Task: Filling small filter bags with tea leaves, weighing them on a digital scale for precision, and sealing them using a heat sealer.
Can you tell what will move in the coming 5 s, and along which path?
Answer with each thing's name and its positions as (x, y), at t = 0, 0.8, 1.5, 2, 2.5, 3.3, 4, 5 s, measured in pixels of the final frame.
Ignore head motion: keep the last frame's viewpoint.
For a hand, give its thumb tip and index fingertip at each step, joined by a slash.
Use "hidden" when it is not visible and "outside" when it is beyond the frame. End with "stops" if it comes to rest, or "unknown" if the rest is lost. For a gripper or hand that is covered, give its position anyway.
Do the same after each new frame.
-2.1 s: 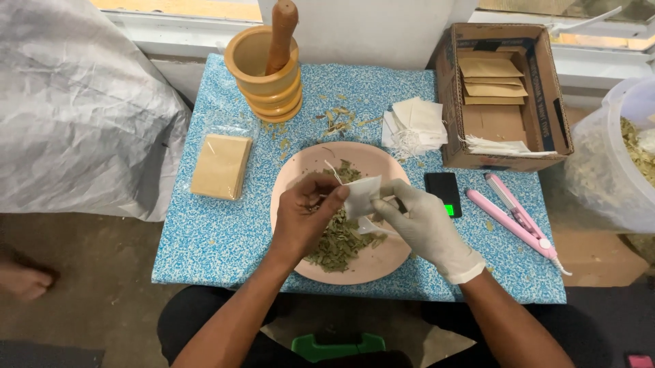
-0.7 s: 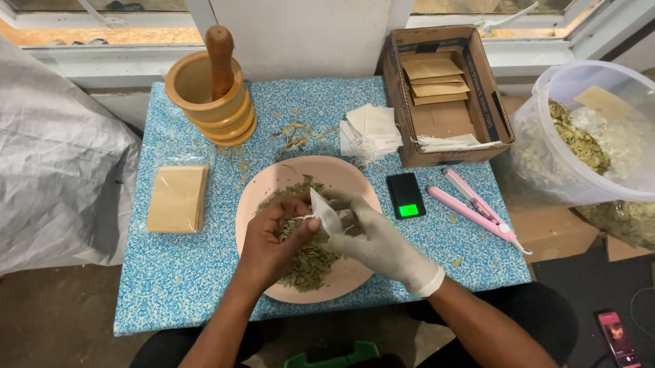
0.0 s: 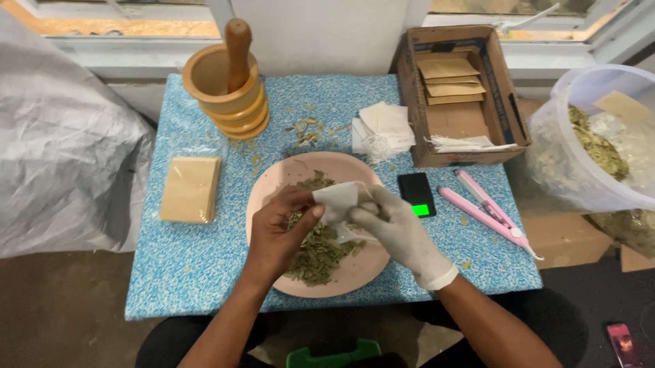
white tea filter bag: (337, 201) (328, 200) (333, 203) (418, 174) (410, 177) (410, 177) (409, 177) (413, 182)
left hand: (321, 205)/(319, 191) (317, 202)/(314, 195) (333, 214)/(321, 215) (282, 184)/(276, 179) (273, 183)/(268, 177) (258, 178)/(253, 174) (265, 180)/(258, 174) (263, 182)/(257, 176)
right hand: (343, 215)/(344, 196) (346, 216)/(352, 181) (338, 220)/(343, 198) (435, 184)/(439, 175) (458, 161)/(460, 159) (477, 162)/(463, 152) (444, 188)/(418, 180) (429, 188)/(431, 181)

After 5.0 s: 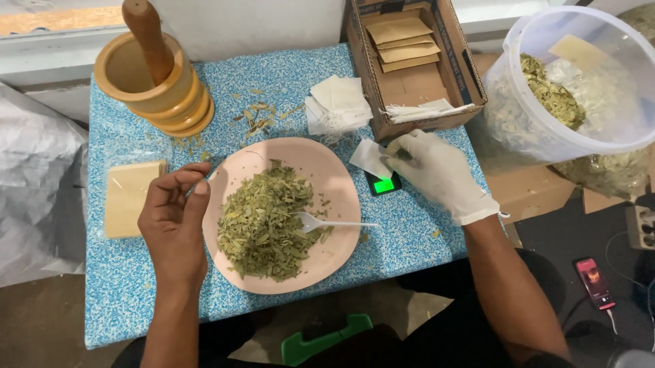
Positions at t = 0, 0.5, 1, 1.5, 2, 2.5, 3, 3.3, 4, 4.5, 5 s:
white tea filter bag: (372, 158) (370, 159) (372, 164) (371, 164) (370, 164) (364, 148) (367, 173) (341, 193) (293, 191) (294, 200) (222, 197)
left hand: (203, 184)/(196, 178) (205, 184)/(197, 179) (206, 184)/(199, 178) (205, 183)/(199, 179) (206, 185)/(197, 179) (206, 183)/(198, 178) (324, 220)/(329, 182) (317, 211)/(308, 168) (274, 189)/(285, 193) (306, 220)/(262, 168) (237, 194)/(244, 181)
right hand: (389, 163)/(391, 155) (393, 168)/(386, 168) (385, 174)/(383, 159) (380, 166)/(376, 157) (367, 183)/(365, 157) (374, 151)/(373, 151) (379, 151)/(374, 153) (353, 171)/(345, 163) (311, 210)/(306, 209) (309, 212)/(317, 208) (336, 211)/(336, 203)

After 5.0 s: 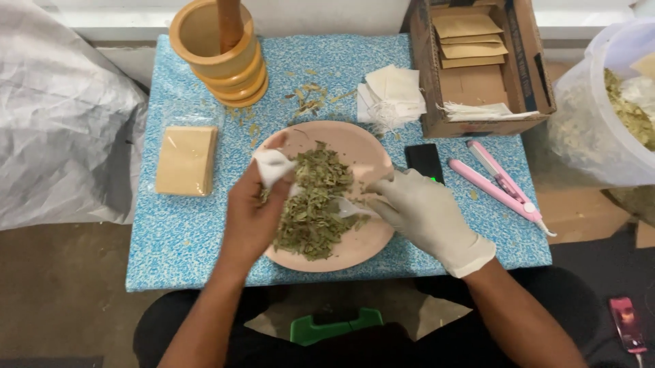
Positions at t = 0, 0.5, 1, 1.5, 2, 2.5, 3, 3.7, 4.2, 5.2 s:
white tea filter bag: (274, 170) (291, 187) (308, 200) (332, 211) (318, 200) (332, 203) (324, 199) (309, 188) (288, 174) (353, 192)
white plastic spoon: (360, 210) (360, 212) (373, 177) (368, 200) (355, 198) (361, 197) (357, 197) (358, 188) (373, 185) (376, 209)
left hand: (290, 168)/(296, 156) (318, 197)/(299, 162) (324, 213)/(311, 165) (350, 237)/(336, 168) (304, 189)/(277, 130) (318, 196)/(326, 179) (316, 193)/(317, 184) (288, 184)/(291, 174) (268, 174)/(267, 166) (334, 193)/(336, 183)
right hand: (375, 200)/(375, 193) (364, 208)/(384, 211) (391, 183)/(387, 175) (381, 202)/(387, 203) (367, 195)/(355, 188) (373, 193)/(362, 192) (365, 193)/(352, 189) (373, 189)/(363, 180) (390, 185)/(384, 178) (366, 204)/(378, 163)

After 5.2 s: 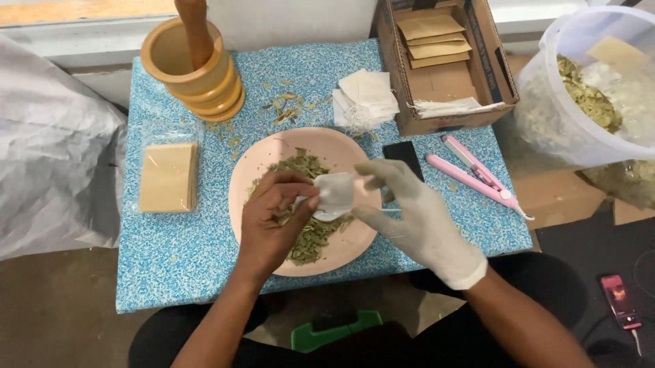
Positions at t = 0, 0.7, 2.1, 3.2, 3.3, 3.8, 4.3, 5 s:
white tea filter bag: (333, 194) (404, 158) (405, 156) (405, 156) (405, 156) (405, 157) (337, 203) (305, 188)
white plastic spoon: (361, 211) (361, 211) (361, 211) (361, 211) (361, 211) (361, 211) (361, 211) (348, 210)
left hand: (316, 197)/(317, 187) (302, 194)/(298, 159) (250, 175)/(241, 150) (243, 177)/(236, 152) (242, 176)/(236, 151) (246, 176)/(240, 152) (347, 227)/(335, 171) (302, 205)/(303, 175)
right hand: (348, 205)/(356, 165) (418, 150)/(420, 139) (449, 148)/(443, 132) (437, 146)/(438, 138) (440, 144)/(440, 137) (422, 160)/(427, 134) (363, 195)/(348, 150) (365, 220)/(370, 208)

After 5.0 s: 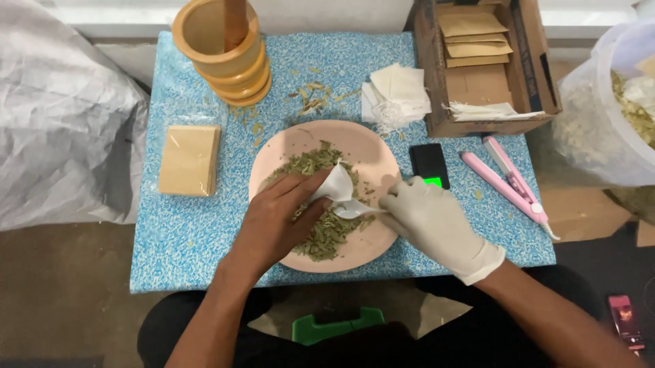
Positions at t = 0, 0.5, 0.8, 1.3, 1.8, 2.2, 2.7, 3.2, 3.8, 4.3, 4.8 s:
white tea filter bag: (334, 185) (335, 191) (340, 196) (335, 195) (343, 199) (309, 179) (320, 180) (368, 203) (439, 164) stops
white plastic spoon: (369, 210) (395, 181) (392, 186) (373, 193) (372, 198) (385, 188) (382, 201) (381, 205) (381, 211) stops
left hand: (326, 202)/(331, 171) (323, 204)/(333, 176) (331, 209)/(338, 177) (335, 224)/(338, 163) (327, 207)/(343, 181) (293, 188)/(304, 156) (303, 189)/(309, 158) (351, 207)/(366, 180) (302, 179)/(301, 141) (272, 166)/(273, 143) (266, 162)/(269, 143)
right hand: (385, 221)/(391, 209) (421, 186)/(420, 182) (414, 189)/(417, 183) (390, 197)/(385, 191) (385, 199)/(376, 188) (403, 192)/(397, 182) (396, 203)/(396, 201) (375, 213)/(380, 179) (459, 157)/(472, 135) (507, 142)/(494, 151) (472, 157)/(470, 157)

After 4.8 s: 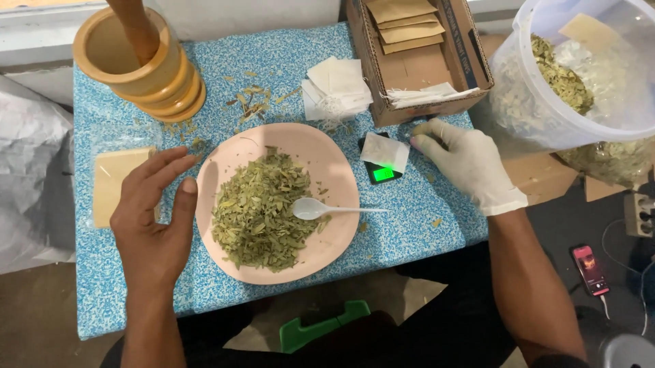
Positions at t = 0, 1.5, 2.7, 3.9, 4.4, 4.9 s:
white tea filter bag: (385, 151) (385, 151) (383, 156) (384, 158) (332, 206) (252, 187)
left hand: (191, 182)/(192, 161) (202, 184)/(200, 162) (205, 183)/(204, 162) (202, 184)/(201, 162) (325, 231)/(331, 213) (240, 191)/(242, 181)
right hand: (416, 141)/(415, 141) (397, 152)/(406, 159) (417, 156)/(378, 143) (391, 173)/(387, 171) (348, 188)/(327, 173) (429, 189)/(433, 188)

